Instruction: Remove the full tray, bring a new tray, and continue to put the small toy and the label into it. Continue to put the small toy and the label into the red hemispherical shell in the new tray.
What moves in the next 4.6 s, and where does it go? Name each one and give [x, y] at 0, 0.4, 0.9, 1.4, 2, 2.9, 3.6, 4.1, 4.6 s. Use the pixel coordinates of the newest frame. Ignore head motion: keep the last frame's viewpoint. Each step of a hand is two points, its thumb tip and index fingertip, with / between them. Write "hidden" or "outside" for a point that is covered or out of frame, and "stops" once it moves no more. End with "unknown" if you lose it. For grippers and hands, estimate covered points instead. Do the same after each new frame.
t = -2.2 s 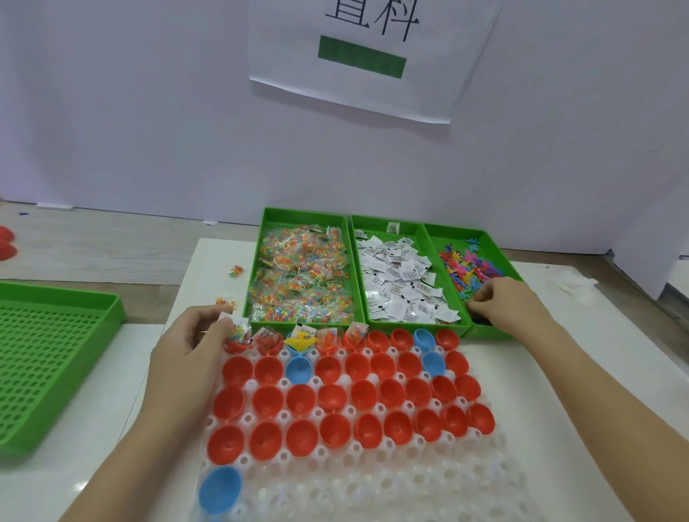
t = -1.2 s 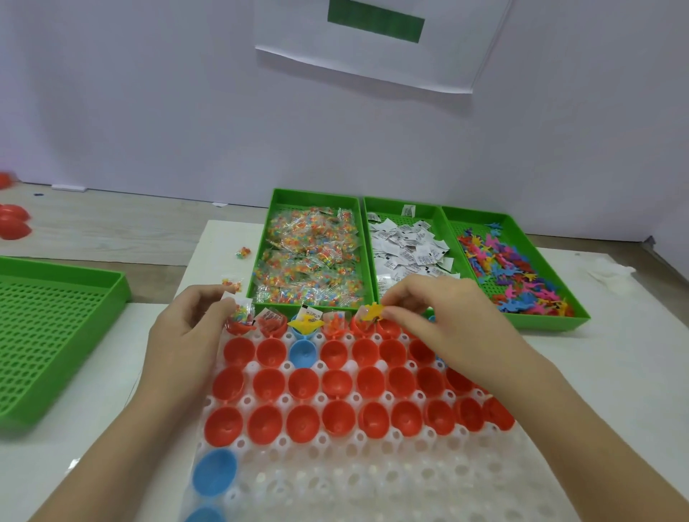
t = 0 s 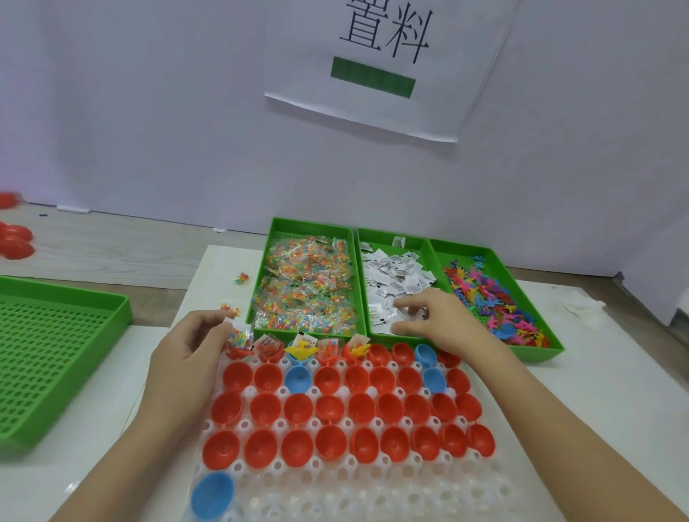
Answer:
white paper label: hidden [421, 298] [380, 343] stops
small clear packet of colorful beads: hidden hidden hidden hidden hidden [356, 295] [381, 346] [378, 352] [372, 350]
right hand: [388, 327]/[391, 303] [415, 309]/[413, 299] [386, 344]/[386, 332] [383, 342]/[372, 329] [369, 346]/[366, 317] [353, 293]/[360, 290] [381, 343]/[383, 343] [379, 336]/[377, 336] [373, 347]/[368, 344]

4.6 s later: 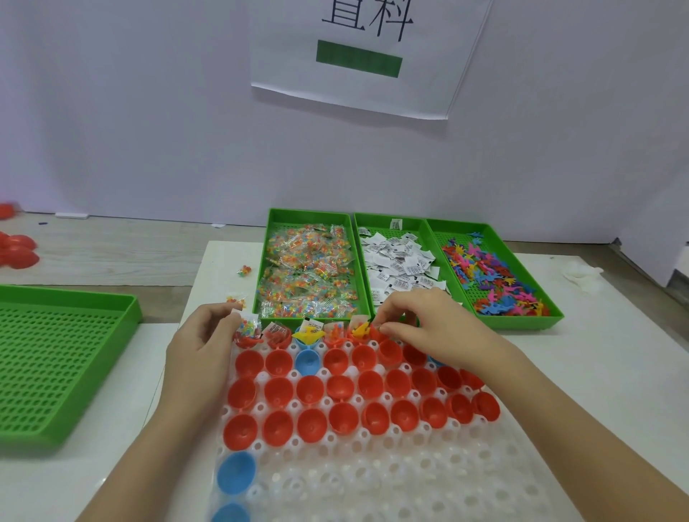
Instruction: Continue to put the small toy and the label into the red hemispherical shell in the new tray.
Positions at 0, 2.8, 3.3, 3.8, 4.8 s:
small pink plastic toy: hidden [510, 292] [486, 291] [400, 325] [384, 327]
right hand: [377, 327]/[372, 325] [507, 293]/[514, 294] [489, 281]/[491, 271] [400, 328]/[397, 314] [384, 323]/[379, 321]

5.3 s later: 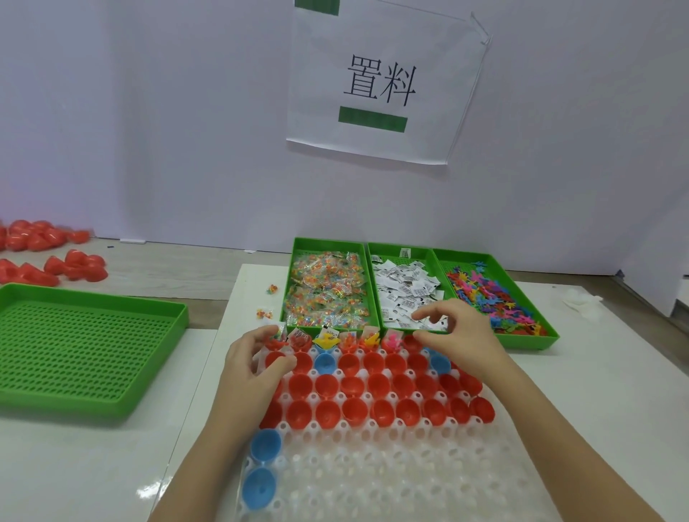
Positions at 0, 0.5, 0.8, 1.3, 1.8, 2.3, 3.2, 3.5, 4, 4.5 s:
small clear packet of colorful beads: hidden hidden hidden hidden hidden [313, 298] [408, 315] [417, 319] [414, 340] [414, 343]
left hand: [290, 357]/[283, 326] [243, 335]/[248, 324] [251, 335]/[255, 322] [257, 336]/[262, 321] [318, 303]/[321, 302] [312, 296]/[310, 296] [402, 324]/[394, 307] [394, 326]/[391, 303] [319, 311]/[331, 309] [328, 308]/[341, 304]
right hand: [412, 332]/[411, 319] [494, 320]/[494, 313] [502, 324]/[499, 328] [495, 322]/[483, 320] [507, 305]/[504, 304] [427, 331]/[420, 325] [414, 326]/[408, 297] [419, 316]/[414, 308] [424, 333]/[417, 329] [421, 327]/[415, 308]

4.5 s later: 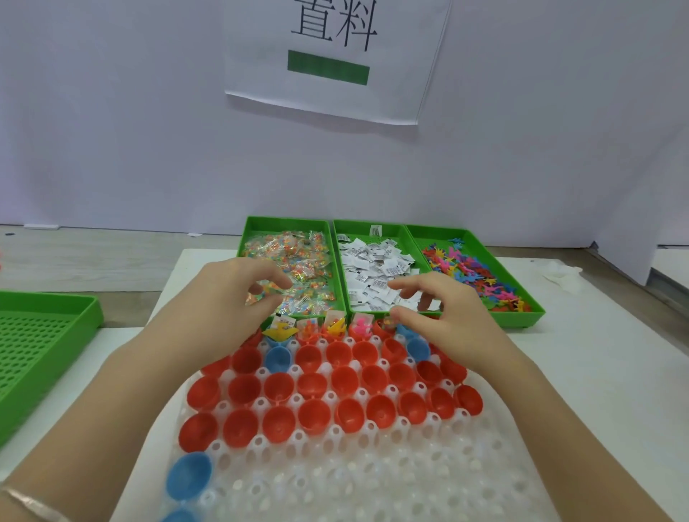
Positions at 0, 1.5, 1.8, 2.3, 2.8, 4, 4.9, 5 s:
white paper label: hidden [406, 265] [404, 310] [387, 316] [388, 323] [383, 319] stops
left hand: [280, 291]/[295, 285] [400, 384]/[404, 352] [404, 389]/[415, 344] [407, 388]/[416, 342] [408, 389]/[421, 340] [417, 396]/[409, 349] [411, 396]/[406, 340] [411, 395]/[404, 344]
right hand: [393, 308]/[385, 286] [411, 265]/[410, 262] [410, 302]/[395, 295] [394, 306]/[385, 301] [385, 315]/[383, 314] [385, 345]/[387, 336] [381, 315]/[377, 321] [384, 313]/[378, 319]

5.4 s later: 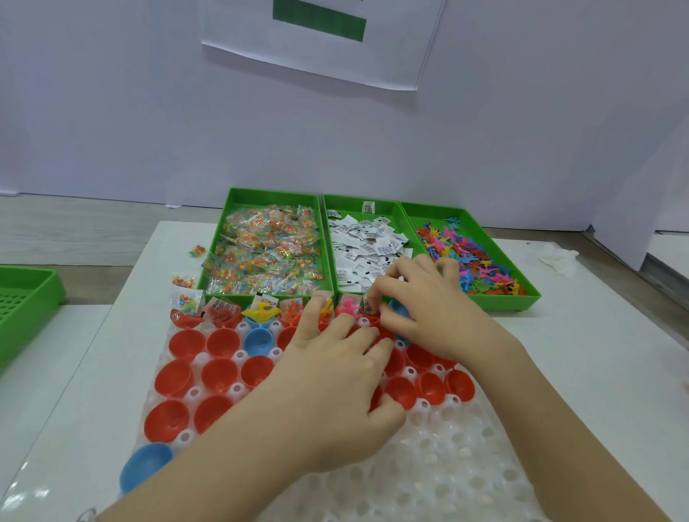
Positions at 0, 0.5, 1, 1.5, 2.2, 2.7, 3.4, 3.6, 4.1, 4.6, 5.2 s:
small blue plastic toy: hidden hidden hidden hidden [488, 254] [407, 290] [405, 303] [405, 303] [405, 303] [405, 303] hidden
white paper label: hidden hidden hidden hidden hidden hidden hidden hidden [421, 277] [442, 276] [402, 303]
left hand: [400, 385]/[394, 333] [401, 384]/[397, 327] [403, 387]/[398, 318] [388, 395]/[388, 362] [416, 381]/[420, 312] [420, 379]/[439, 315] [435, 376]/[450, 313] [427, 376]/[440, 313] [425, 375]/[442, 312] [428, 376]/[450, 316] [430, 380]/[449, 314]
right hand: [376, 303]/[369, 303] [369, 305]/[373, 306] [387, 279]/[387, 247] [465, 279]/[460, 271] [492, 257]/[484, 249] [398, 291]/[396, 279] [417, 255]/[410, 251] [414, 276]/[417, 267] [418, 267]/[418, 273] [435, 269]/[429, 263] [400, 298]/[394, 295]

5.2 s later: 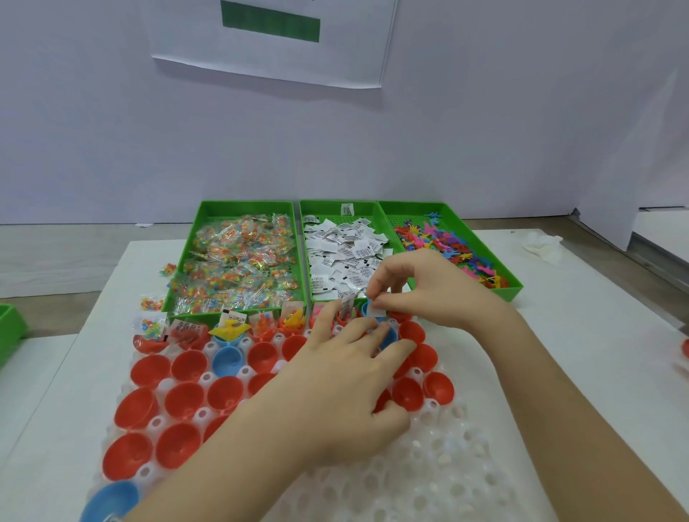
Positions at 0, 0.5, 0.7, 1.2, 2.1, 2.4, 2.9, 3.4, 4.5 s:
small clear packet of colorful beads: hidden hidden hidden hidden [301, 238] [381, 287] [377, 306] stops
left hand: [402, 387]/[423, 316] [405, 387]/[424, 314] [407, 387]/[426, 313] [415, 397]/[423, 326] [409, 397]/[422, 323] [408, 400]/[418, 320] [407, 408]/[423, 315] [405, 409]/[421, 313] [411, 406]/[437, 310]
right hand: [375, 302]/[367, 300] [372, 310]/[368, 304] [368, 313]/[365, 305] [362, 265]/[358, 242] [310, 255]/[302, 234] [382, 293]/[386, 287] [372, 304]/[373, 303] [380, 303]/[369, 294] [444, 273]/[445, 259]

